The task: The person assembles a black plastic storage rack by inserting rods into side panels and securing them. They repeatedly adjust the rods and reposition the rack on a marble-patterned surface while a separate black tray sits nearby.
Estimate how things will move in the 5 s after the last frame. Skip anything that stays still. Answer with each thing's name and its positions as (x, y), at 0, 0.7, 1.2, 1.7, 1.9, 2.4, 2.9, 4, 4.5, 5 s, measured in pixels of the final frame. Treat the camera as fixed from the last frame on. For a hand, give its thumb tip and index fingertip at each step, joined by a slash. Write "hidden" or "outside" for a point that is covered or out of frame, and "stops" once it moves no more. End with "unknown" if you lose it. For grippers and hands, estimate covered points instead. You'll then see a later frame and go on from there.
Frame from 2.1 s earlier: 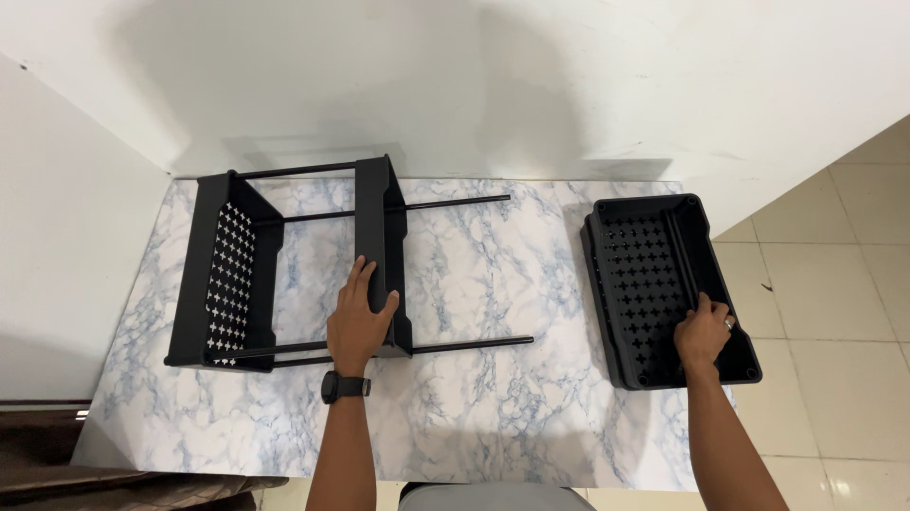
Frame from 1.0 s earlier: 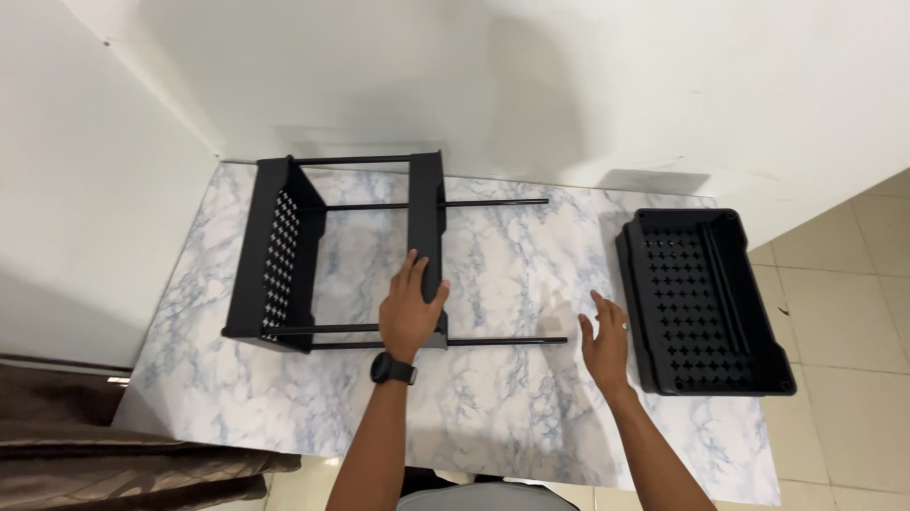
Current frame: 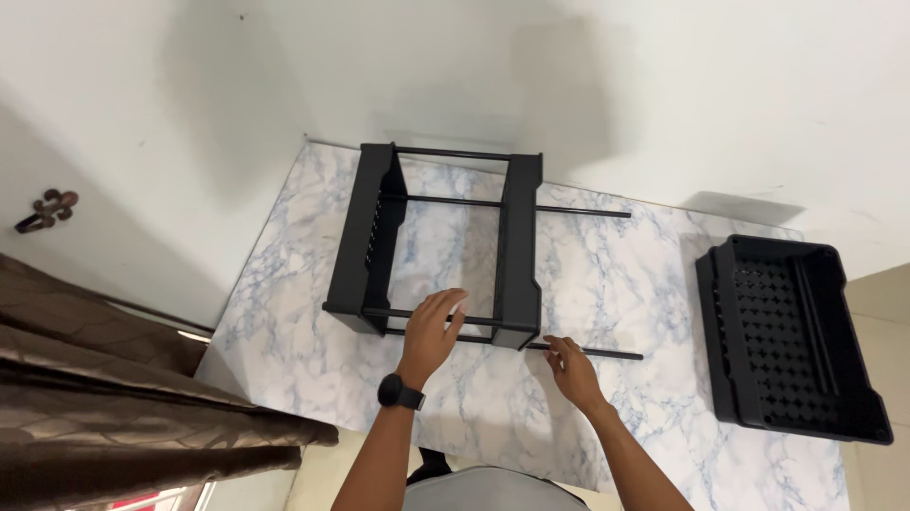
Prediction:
black plastic storage rack: (444, 247) (451, 249) (452, 249) (448, 234) (447, 232) (432, 232) (423, 238) (426, 222) stops
black rod: (586, 352) (592, 350) (595, 351) (628, 320) (650, 306) (664, 310) (655, 287) (654, 259) stops
left hand: (462, 307)/(461, 293) (386, 338)/(353, 329) (394, 331)/(357, 324) (385, 295)/(342, 281) (377, 266)/(332, 252) (346, 238)/(302, 228) (341, 223)/(300, 219) (554, 212)/(539, 182) stops
right hand: (547, 353)/(545, 337) (528, 354)/(531, 348) (524, 346)/(538, 357) (550, 307)/(557, 298) (562, 283)/(569, 266) (560, 267)/(562, 256) (547, 247)/(555, 231) (567, 263)/(569, 249) stops

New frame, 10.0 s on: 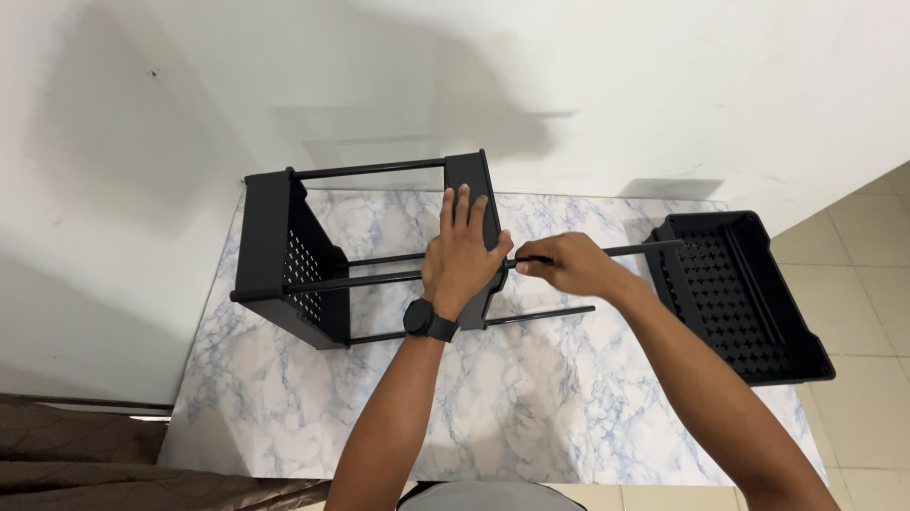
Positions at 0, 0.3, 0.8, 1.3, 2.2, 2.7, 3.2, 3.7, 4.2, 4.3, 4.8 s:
right hand: (517, 269)/(518, 261) (516, 279)/(516, 258) (512, 262)/(523, 272) (513, 275)/(513, 254) (517, 272)/(512, 248) (517, 261)/(514, 264) (534, 266)/(529, 250) (533, 264)/(529, 251) (542, 264)/(538, 250) (544, 263)/(540, 259) (546, 262)/(539, 247)

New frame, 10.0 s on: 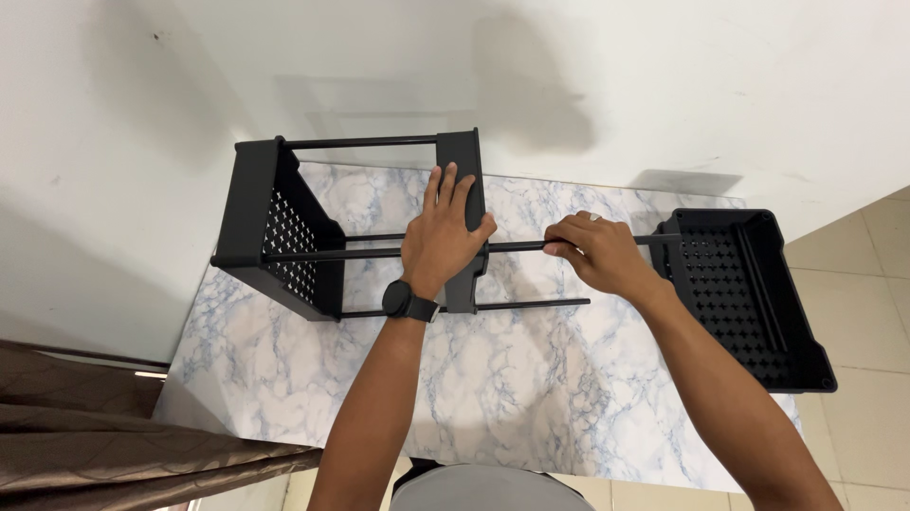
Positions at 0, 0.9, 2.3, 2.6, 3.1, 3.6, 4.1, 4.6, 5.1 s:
right hand: (547, 247)/(551, 241) (555, 246)/(559, 247) (558, 254)/(567, 243) (567, 240)/(570, 242) (561, 252)/(571, 241) (563, 257)/(571, 239) (568, 245)/(570, 240) (568, 252)/(576, 238) (570, 254)/(580, 239)

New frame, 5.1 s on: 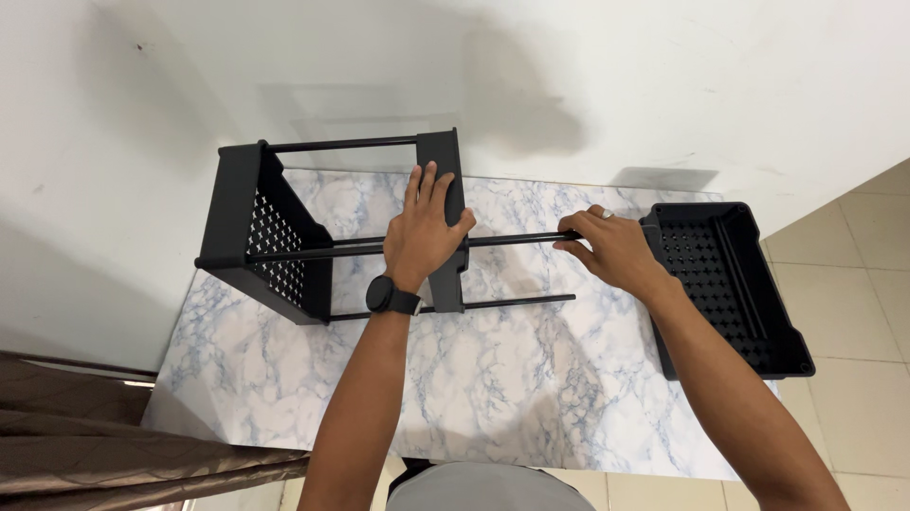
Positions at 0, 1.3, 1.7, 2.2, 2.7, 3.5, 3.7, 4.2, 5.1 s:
right hand: (555, 247)/(565, 231) (561, 249)/(561, 230) (563, 243)/(572, 231) (564, 251)/(572, 226) (567, 242)/(574, 230) (574, 233)/(577, 230) (571, 247)/(580, 228) (578, 231)/(581, 228) (587, 240)/(590, 225)

